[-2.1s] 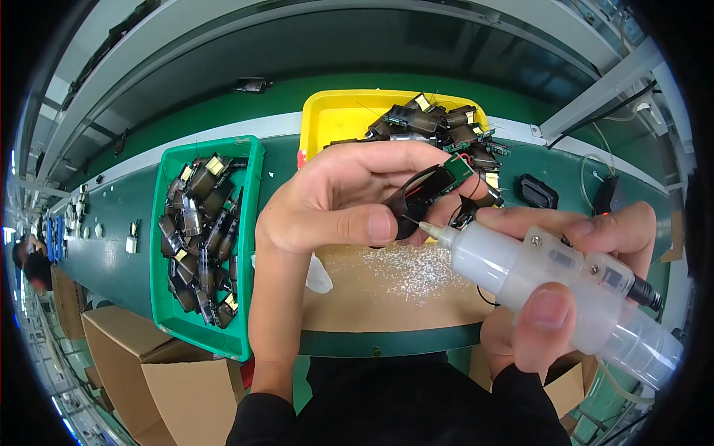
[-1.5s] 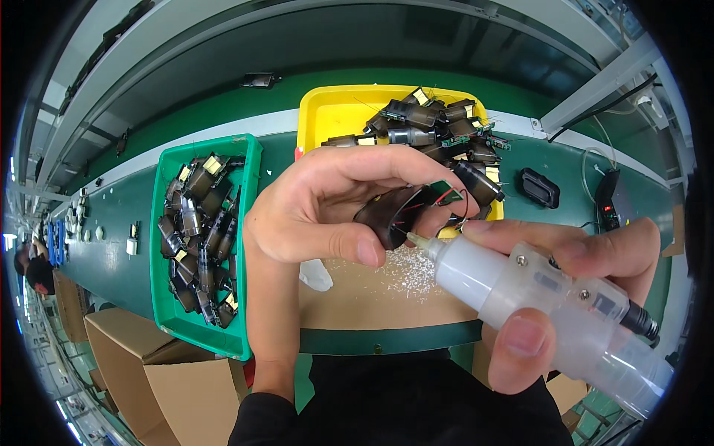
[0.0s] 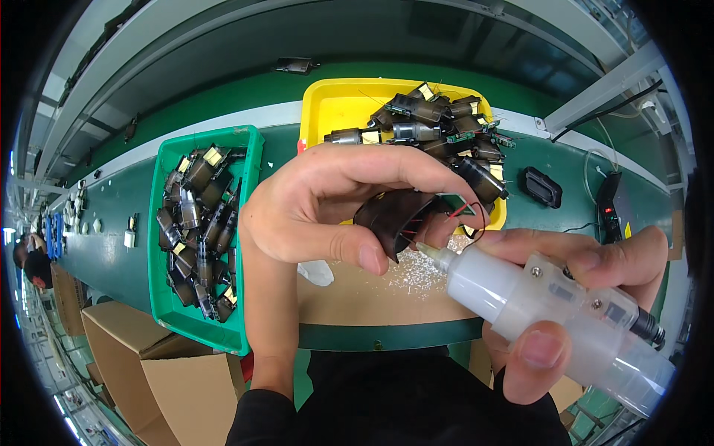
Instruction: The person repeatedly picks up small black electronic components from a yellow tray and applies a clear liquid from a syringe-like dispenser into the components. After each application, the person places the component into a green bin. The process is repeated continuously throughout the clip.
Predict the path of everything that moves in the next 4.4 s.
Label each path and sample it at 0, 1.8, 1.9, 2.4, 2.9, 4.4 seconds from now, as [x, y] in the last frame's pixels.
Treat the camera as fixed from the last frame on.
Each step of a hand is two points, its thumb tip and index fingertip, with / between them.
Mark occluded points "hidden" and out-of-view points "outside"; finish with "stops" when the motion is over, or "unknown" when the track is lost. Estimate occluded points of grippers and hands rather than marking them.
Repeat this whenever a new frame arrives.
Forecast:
white syringe glue dispenser: [552, 318] [602, 279] [601, 279] [581, 273] [576, 282] [563, 297]
black electronic component: hidden [364, 98] [405, 118] [443, 186] [429, 190] [416, 198]
left hand: [392, 288]/[446, 191] [388, 116]/[387, 89] [413, 95]/[447, 87] [424, 234]/[470, 145] [415, 261]/[465, 147] [408, 297]/[452, 168]
right hand: [513, 315]/[595, 258] [631, 275]/[643, 224] [622, 280]/[642, 220] [585, 279]/[612, 209] [570, 259]/[609, 218] [541, 283]/[561, 247]

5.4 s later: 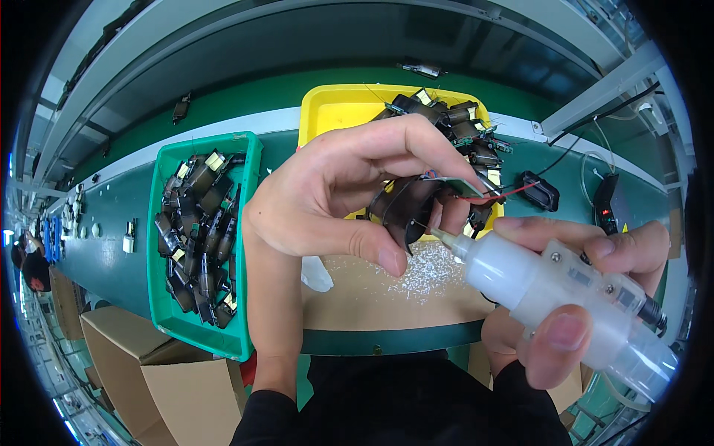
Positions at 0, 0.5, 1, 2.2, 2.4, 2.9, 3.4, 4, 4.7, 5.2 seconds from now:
white syringe glue dispenser: [563, 303] [637, 273] [653, 232] [586, 285] [575, 287] [566, 287] [546, 299] stops
black electronic component: [411, 205] [280, 208] [210, 211] stops
black electronic component: [422, 69] [422, 69] [462, 59] [433, 170] [432, 183] [430, 183] [415, 193] [413, 199] [407, 201] [407, 201]
left hand: [404, 293]/[453, 169] [214, 176]/[193, 139] [453, 74]/[459, 68] [408, 150]/[474, 128] [401, 184]/[470, 142] [419, 204]/[464, 147] [406, 251]/[451, 160] [403, 269]/[447, 164] [393, 275]/[440, 167] [391, 271]/[444, 159]
right hand: [546, 282]/[585, 215] [669, 266]/[660, 207] [675, 215]/[654, 182] [597, 276]/[587, 197] [574, 284]/[576, 207] [553, 281]/[558, 206] [496, 318]/[557, 225] [498, 322]/[557, 230] [504, 327]/[561, 234] [509, 345]/[566, 233]

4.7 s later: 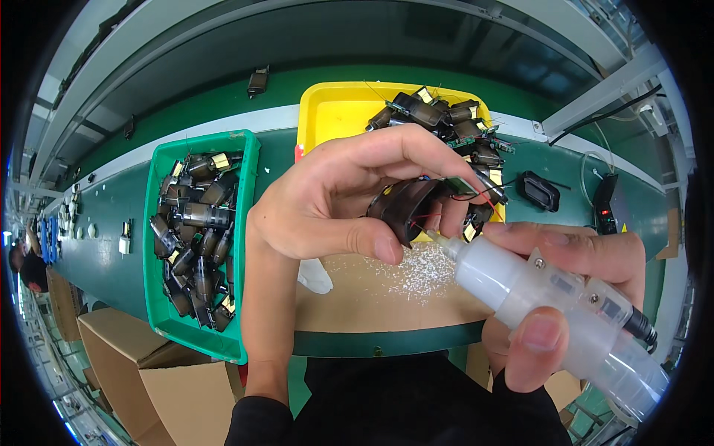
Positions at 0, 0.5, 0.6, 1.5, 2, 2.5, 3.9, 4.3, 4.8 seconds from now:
white syringe glue dispenser: [556, 312] [559, 312] [561, 313] [618, 285] [624, 310] [599, 301] [566, 322] stops
black electronic component: [258, 80] [258, 80] [258, 80] [292, 66] [366, 72] [470, 193] [450, 219] [440, 218] [427, 223]
left hand: [399, 288]/[444, 170] [397, 283]/[449, 162] [401, 284]/[453, 161] [300, 69]/[279, 65] [365, 42]/[391, 38] [419, 196]/[479, 164] [390, 290]/[471, 186] [391, 273]/[459, 179] [391, 281]/[462, 181]
right hand: [513, 338]/[569, 241] [518, 356]/[574, 240] [528, 349]/[575, 238] [642, 287]/[628, 208] [643, 305]/[630, 217] [612, 314]/[608, 222] [566, 279]/[562, 211] [559, 302]/[571, 226] [558, 309]/[574, 230]

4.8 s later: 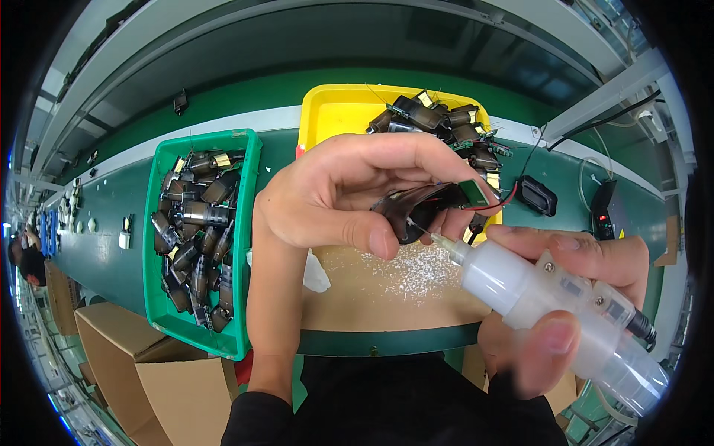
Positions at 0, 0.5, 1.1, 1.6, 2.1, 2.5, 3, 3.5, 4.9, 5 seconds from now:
white syringe glue dispenser: [560, 312] [562, 314] [630, 295] [634, 296] [628, 284] [602, 274] [574, 283] [567, 282] [558, 305] [556, 305]
black electronic component: [436, 176] [436, 176] [436, 176] [443, 179] [355, 68] [452, 143] [447, 169] [451, 170] [424, 194] [421, 195]
left hand: [386, 271]/[457, 179] [381, 266]/[462, 172] [193, 185]/[176, 155] [420, 175]/[439, 152] [367, 83]/[365, 60] [416, 119]/[465, 96] [416, 201]/[466, 128] [422, 217]/[460, 132] [391, 266]/[455, 162] [392, 267]/[455, 161]
right hand: [551, 303]/[566, 228] [566, 313]/[580, 231] [665, 296]/[653, 218] [661, 298]/[650, 219] [655, 274]/[638, 205] [628, 268]/[607, 196] [598, 273]/[577, 202] [557, 278]/[565, 209] [542, 321]/[567, 221] [542, 321]/[566, 219]

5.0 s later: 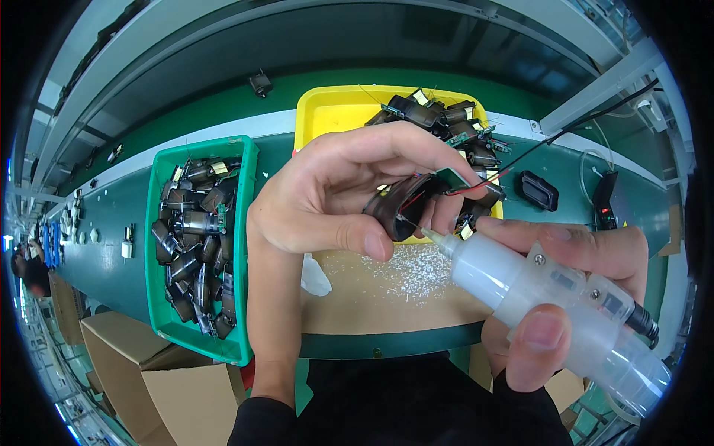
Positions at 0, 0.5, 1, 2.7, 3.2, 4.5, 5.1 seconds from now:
white syringe glue dispenser: [554, 312] [556, 310] [585, 313] [595, 295] [582, 305] [577, 311] [576, 315]
black electronic component: [404, 205] [399, 206] [303, 177] hidden hidden hidden hidden
black electronic component: [261, 84] [261, 84] [261, 84] [441, 207] [439, 229] [432, 244] [410, 253]
left hand: [381, 277]/[448, 162] [381, 286]/[447, 166] [354, 183]/[370, 124] [401, 208]/[456, 144] [400, 238]/[454, 145] [395, 270]/[445, 167] [381, 261]/[448, 164]
right hand: [538, 330]/[565, 220] [552, 330]/[564, 217] [612, 314]/[603, 216] [599, 275]/[583, 201] [568, 304]/[563, 210] [544, 317]/[557, 228] [546, 325]/[557, 225]

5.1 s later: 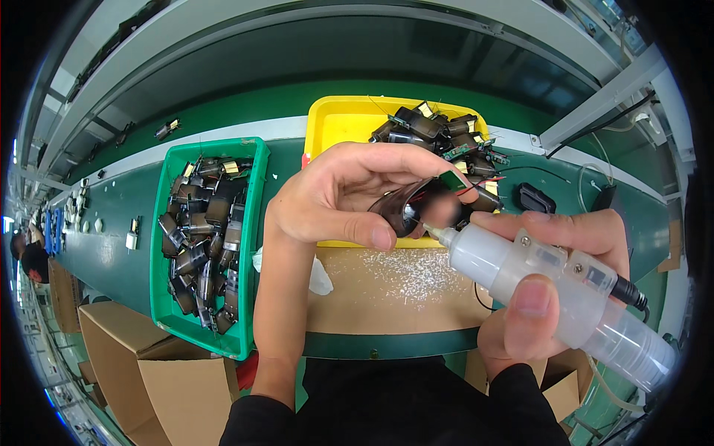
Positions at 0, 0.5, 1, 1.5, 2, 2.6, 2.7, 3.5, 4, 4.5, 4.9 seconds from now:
white syringe glue dispenser: [558, 292] [575, 297] [597, 280] [600, 285] [611, 281] [608, 266] [604, 268] [575, 276] [557, 272] [552, 273] [551, 276]
black electronic component: [408, 204] [356, 175] hidden hidden hidden hidden hidden hidden hidden hidden hidden
black electronic component: hidden [398, 203] [398, 203] [372, 191] [324, 98] [394, 103] [372, 107] [416, 167] [425, 192] [429, 196] [423, 202]
left hand: [384, 248]/[445, 166] [359, 208]/[379, 146] [364, 196]/[374, 176] [369, 197]/[379, 178] [307, 103]/[325, 74] [371, 81]/[418, 84] [349, 74]/[407, 78] [390, 152]/[465, 134] [387, 190]/[452, 167] [386, 206]/[460, 175] [384, 218]/[458, 183]
right hand: [527, 291]/[541, 218] [590, 281]/[578, 220] [617, 259]/[605, 195] [610, 272]/[602, 205] [623, 253]/[612, 197] [622, 241]/[606, 190] [618, 242]/[602, 190] [582, 272]/[573, 207] [556, 265]/[557, 203] [542, 264]/[547, 207] [541, 269]/[547, 210]

